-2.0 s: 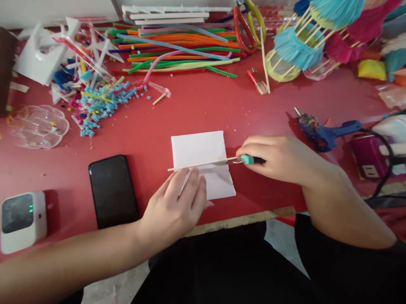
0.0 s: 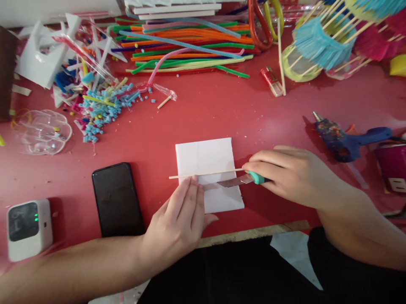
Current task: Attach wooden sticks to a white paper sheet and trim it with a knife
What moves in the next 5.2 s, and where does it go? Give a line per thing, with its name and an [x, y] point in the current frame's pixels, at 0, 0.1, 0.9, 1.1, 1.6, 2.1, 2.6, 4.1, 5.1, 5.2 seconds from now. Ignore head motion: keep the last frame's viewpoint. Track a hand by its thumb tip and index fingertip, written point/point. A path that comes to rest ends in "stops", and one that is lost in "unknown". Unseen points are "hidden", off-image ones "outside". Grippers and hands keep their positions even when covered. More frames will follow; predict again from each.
utility knife with teal and black handle: [255, 177] [255, 177] [262, 165] [267, 156] [242, 158] [242, 157] [249, 172] [248, 179] [247, 163] [242, 163]
left hand: [214, 217]/[201, 188] [213, 216]/[201, 188] [220, 223]/[203, 186] [220, 220]/[203, 185] [219, 220]/[202, 187] [219, 218]/[201, 186] [219, 218]/[201, 187] [210, 214]/[202, 191] stops
right hand: [257, 170]/[245, 172] [257, 170]/[246, 173] [256, 167]/[248, 155] [267, 158]/[256, 150] [249, 161]/[223, 159] [237, 164]/[226, 151] [247, 172]/[238, 173] [251, 172]/[241, 177] [240, 169]/[235, 149] [238, 169]/[231, 151]

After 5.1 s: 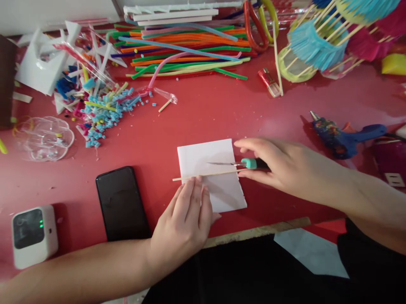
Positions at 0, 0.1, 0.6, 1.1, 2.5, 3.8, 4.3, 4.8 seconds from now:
utility knife with teal and black handle: [249, 164] [244, 164] [231, 165] [231, 165] [255, 156] [235, 164] [237, 162] [239, 161]
right hand: [242, 169]/[236, 150] [241, 170]/[233, 152] [230, 169]/[212, 169] [233, 167]/[216, 169] [260, 161]/[240, 153] [241, 169]/[218, 172] unknown

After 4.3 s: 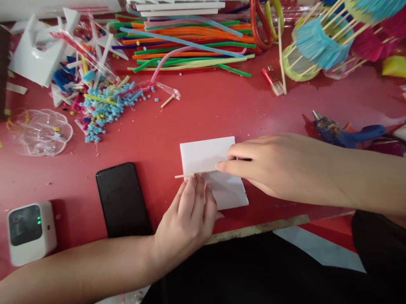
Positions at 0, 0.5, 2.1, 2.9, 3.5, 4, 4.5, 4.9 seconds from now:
utility knife with teal and black handle: [240, 159] [243, 158] [246, 159] [257, 159] hidden hidden [297, 158] [271, 177]
left hand: [220, 212]/[208, 188] [220, 212]/[208, 188] [210, 204]/[209, 188] [214, 208]/[209, 188] [220, 213]/[209, 188] [221, 213]/[208, 188] [217, 209]/[209, 187] [216, 202]/[208, 180]

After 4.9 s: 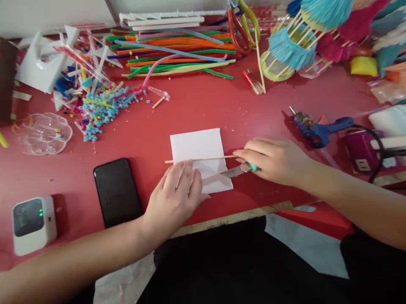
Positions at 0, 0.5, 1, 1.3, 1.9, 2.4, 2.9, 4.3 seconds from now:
long wooden stick: [205, 159] [203, 166] [203, 180] [202, 177] stops
utility knife with teal and black handle: [252, 167] [251, 183] [252, 190] [252, 190] [253, 189] [253, 188] [253, 189] [228, 167]
left hand: [205, 192]/[196, 172] [198, 203]/[200, 189] [202, 206]/[205, 190] [209, 207]/[206, 187] [209, 209]/[205, 187] [210, 209]/[206, 187] [211, 209]/[206, 187] [211, 209]/[204, 190]
right hand: [251, 156]/[238, 157] [248, 169]/[237, 170] [246, 174]/[238, 175] [246, 175]/[237, 174] [246, 174]/[236, 174] [244, 174]/[237, 172] [244, 174]/[237, 172] [229, 172]/[211, 173]

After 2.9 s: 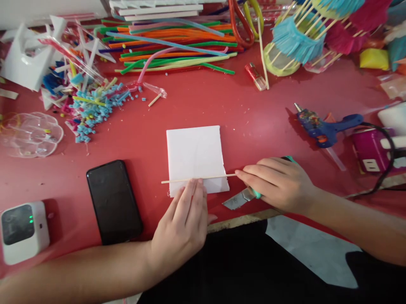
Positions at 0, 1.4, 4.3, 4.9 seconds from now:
utility knife with teal and black handle: [256, 193] [229, 170] [268, 162] [241, 169]
right hand: [246, 176]/[239, 174] [230, 175]/[211, 176] [276, 169]/[242, 166] [243, 176]/[223, 173]

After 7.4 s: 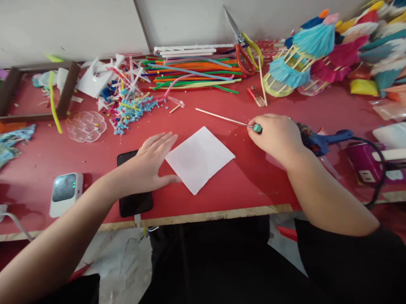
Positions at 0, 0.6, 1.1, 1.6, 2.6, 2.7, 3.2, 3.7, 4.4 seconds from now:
white square paper sheet: [200, 160] [202, 131] [205, 129] [202, 130] [210, 145] [207, 150] [191, 161] [189, 159] [210, 176]
long wooden stick: [225, 118] hidden hidden hidden [197, 107] [220, 117] stops
utility knife with teal and black handle: [257, 128] [262, 139] [261, 135] [258, 137] [262, 131] [255, 135] [246, 134] [246, 127] [242, 128]
short wooden stick: [174, 109] [174, 109] [174, 109] [174, 109] [174, 109] [174, 109] [174, 109] [176, 107] [195, 158]
left hand: [180, 178]/[178, 139] [186, 144]/[176, 120] [176, 135]/[173, 125] [164, 124]/[166, 126] [182, 141]/[181, 149] [182, 140]/[182, 142] [176, 146]/[172, 134] [172, 113]/[172, 110] [187, 153]/[188, 158]
right hand: [250, 128]/[248, 131] [237, 139]/[241, 124] [241, 130]/[242, 121] [237, 133]/[239, 128] [244, 129]/[241, 125] [240, 134]/[234, 131] [240, 135]/[237, 124] [234, 130]/[238, 119] [227, 134]/[234, 123]

